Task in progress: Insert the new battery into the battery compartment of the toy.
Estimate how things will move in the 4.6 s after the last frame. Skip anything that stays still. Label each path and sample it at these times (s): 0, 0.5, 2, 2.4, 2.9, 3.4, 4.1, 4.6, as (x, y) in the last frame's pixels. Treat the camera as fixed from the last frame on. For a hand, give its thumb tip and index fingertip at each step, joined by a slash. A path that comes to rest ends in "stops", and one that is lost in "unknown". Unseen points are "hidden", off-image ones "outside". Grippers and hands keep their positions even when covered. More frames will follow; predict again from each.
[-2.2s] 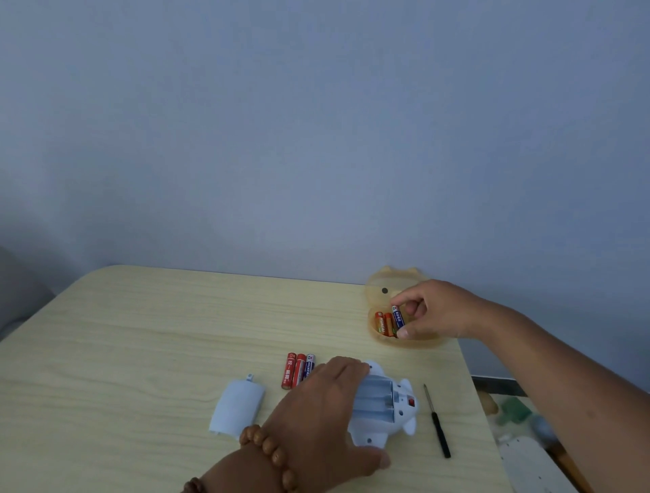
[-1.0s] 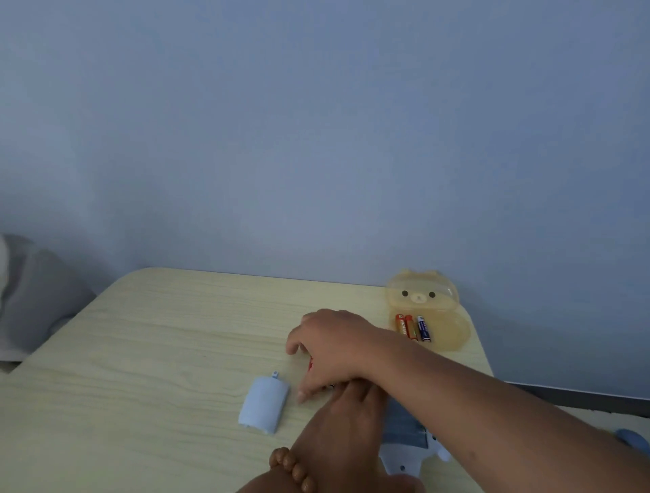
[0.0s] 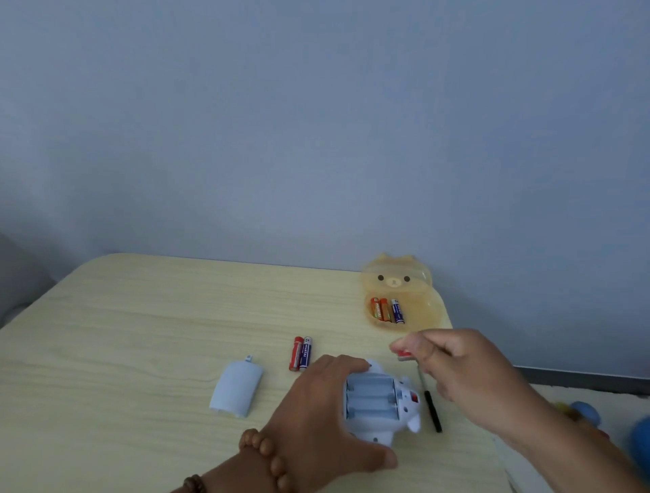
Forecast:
red battery: (406, 354) (381, 380) (383, 382) (382, 381) (374, 386) stops
red battery: (296, 354) (296, 354) (296, 354) (296, 354) (296, 354) (328, 356) (392, 360) (379, 394)
left hand: (399, 461)/(376, 357) (397, 458)/(371, 368) (406, 461)/(397, 376) (411, 463)/(404, 374) (395, 454)/(381, 369) (391, 452)/(360, 374) (396, 461)/(379, 372) (398, 464)/(375, 351)
right hand: (405, 333)/(389, 347) (375, 385)/(372, 368) (387, 385)/(390, 379) (383, 386)/(387, 377) (362, 312)/(364, 314) (283, 372)/(298, 346) (389, 364)/(378, 343) (374, 403)/(366, 391)

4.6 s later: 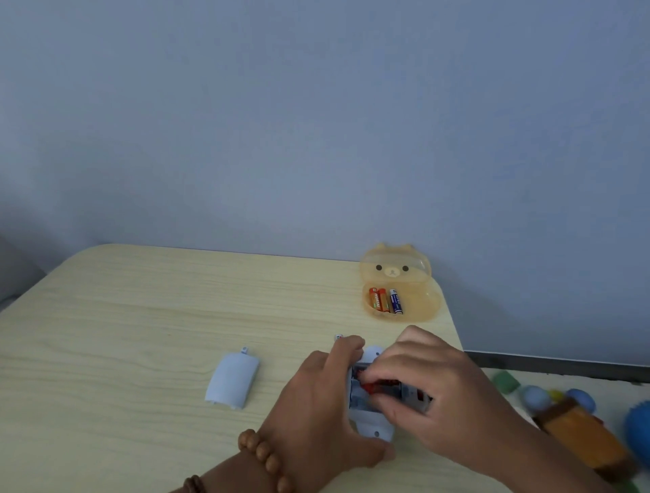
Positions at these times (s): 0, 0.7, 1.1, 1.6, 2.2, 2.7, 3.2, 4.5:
blue battery: (339, 340) (339, 340) (339, 340) (339, 340) (339, 340) (339, 340) (332, 331) (364, 398)
left hand: (397, 455)/(373, 343) (402, 457)/(383, 374) (404, 457)/(385, 366) (407, 451)/(384, 359) (406, 447)/(380, 356) (406, 447)/(383, 351) (366, 447)/(369, 385) (388, 442)/(366, 354)
right hand: (372, 395)/(365, 383) (378, 400)/(366, 396) (376, 398)/(360, 393) (363, 387)/(374, 345) (382, 390)/(364, 364) (367, 319)/(359, 312) (331, 314)/(339, 324) (381, 393)/(395, 407)

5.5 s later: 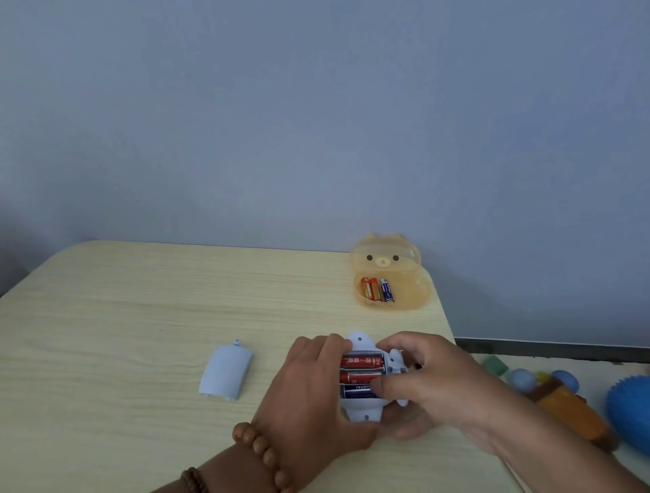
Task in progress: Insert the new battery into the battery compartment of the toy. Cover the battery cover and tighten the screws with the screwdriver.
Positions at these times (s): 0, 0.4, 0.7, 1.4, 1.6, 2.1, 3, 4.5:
white battery cover: (225, 371) (225, 371) (225, 371) (303, 331) (364, 352) (357, 367) stops
left hand: (387, 424)/(361, 340) (383, 421)/(357, 340) (382, 422)/(354, 326) (324, 356)/(316, 300) (383, 387)/(379, 324) (371, 400)/(376, 339) (361, 401)/(367, 341) (363, 405)/(364, 345)
right hand: (375, 390)/(369, 361) (371, 385)/(365, 357) (373, 409)/(363, 339) (377, 405)/(367, 342) (371, 402)/(361, 347) (374, 403)/(360, 340) (379, 391)/(361, 341) (374, 353)/(360, 335)

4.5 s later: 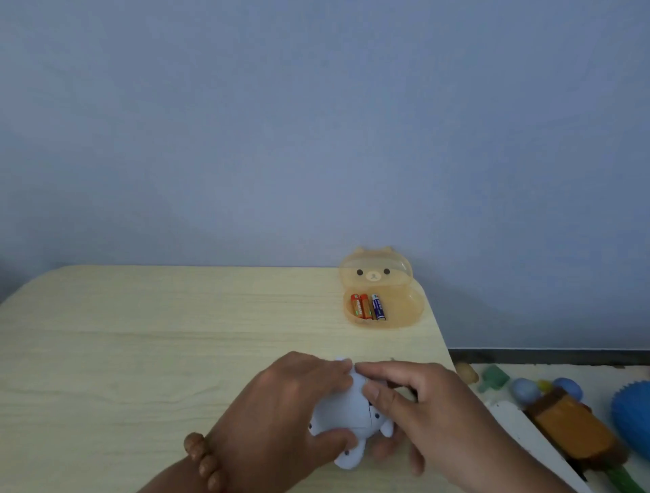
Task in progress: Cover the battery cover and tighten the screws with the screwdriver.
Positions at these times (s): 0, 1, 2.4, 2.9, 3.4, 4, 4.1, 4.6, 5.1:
small black screwdriver: hidden (442, 362) (405, 377) (404, 383) (404, 377) (402, 369) (403, 370) (402, 376) (425, 367)
left hand: (355, 442)/(354, 374) (357, 440)/(355, 383) (364, 439)/(367, 380) (362, 439)/(367, 376) (362, 436)/(364, 375) (366, 435)/(368, 374) stops
right hand: (365, 383)/(350, 362) (439, 357)/(438, 369) (408, 397)/(357, 348) (384, 378)/(344, 331) (386, 380)/(345, 321) (370, 371)/(343, 303) (373, 372)/(348, 316) (363, 384)/(339, 330) (366, 372)/(349, 335)

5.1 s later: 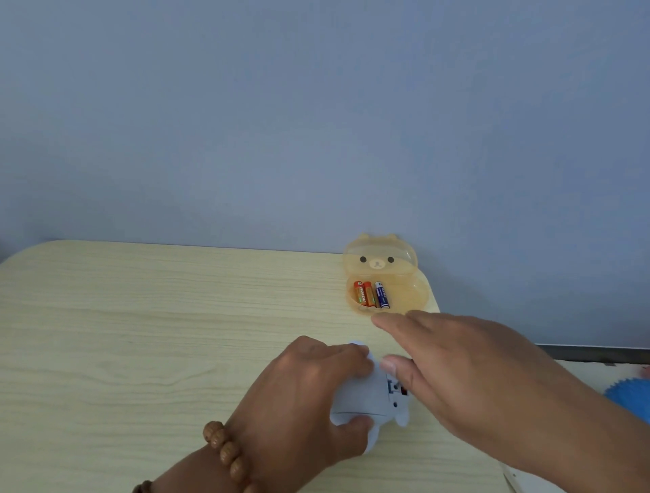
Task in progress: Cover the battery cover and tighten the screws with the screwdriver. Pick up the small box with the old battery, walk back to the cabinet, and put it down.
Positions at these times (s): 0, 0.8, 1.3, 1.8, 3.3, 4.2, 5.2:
white animal-shaped toy: (364, 395) (356, 389) (347, 386) (344, 385) (290, 258) stops
blue battery: (382, 295) (382, 295) (382, 295) (382, 295) (382, 295) (342, 328) (315, 367)
small black screwdriver: (433, 358) (464, 346) (421, 388) (420, 382) (428, 400) stops
translucent yellow bear box: (386, 280) (386, 280) (386, 280) (386, 280) (386, 280) (355, 323) (328, 361)
left hand: (372, 424)/(376, 364) (366, 417)/(363, 358) (356, 415)/(356, 354) (354, 413)/(356, 351) (263, 243)/(260, 214) (333, 356)/(311, 279) (309, 397)/(304, 342)
right hand: (377, 359)/(359, 320) (443, 348)/(449, 359) (418, 398)/(444, 415) (404, 380)/(436, 399) (392, 250)/(409, 225) (396, 319)/(389, 306) (341, 389)/(336, 324)

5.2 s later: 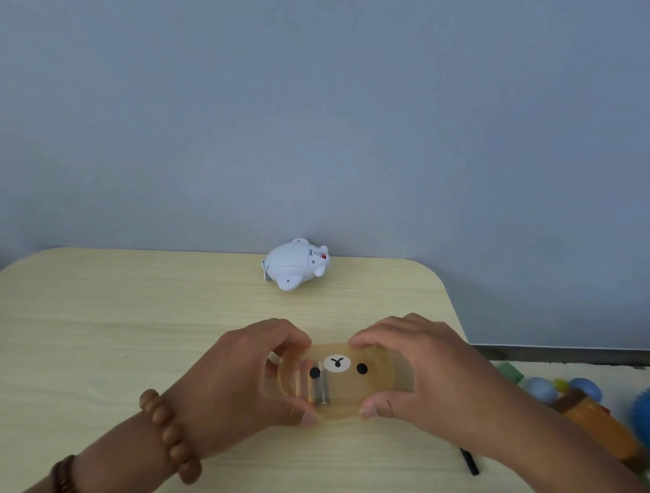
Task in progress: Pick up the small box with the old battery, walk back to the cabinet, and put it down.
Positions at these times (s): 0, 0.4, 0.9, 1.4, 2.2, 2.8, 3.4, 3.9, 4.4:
blue battery: (324, 386) (321, 388) (315, 372) hidden hidden hidden hidden hidden hidden
small black screwdriver: (466, 456) (466, 456) (443, 353) hidden hidden hidden hidden hidden hidden
translucent yellow bear box: (338, 380) (334, 381) (325, 365) hidden hidden hidden hidden hidden hidden
left hand: (319, 419)/(311, 357) (324, 440)/(325, 344) (304, 425)/(311, 342) unknown
right hand: (354, 411)/(346, 336) (397, 425)/(406, 338) (440, 358)/(452, 376) outside unknown

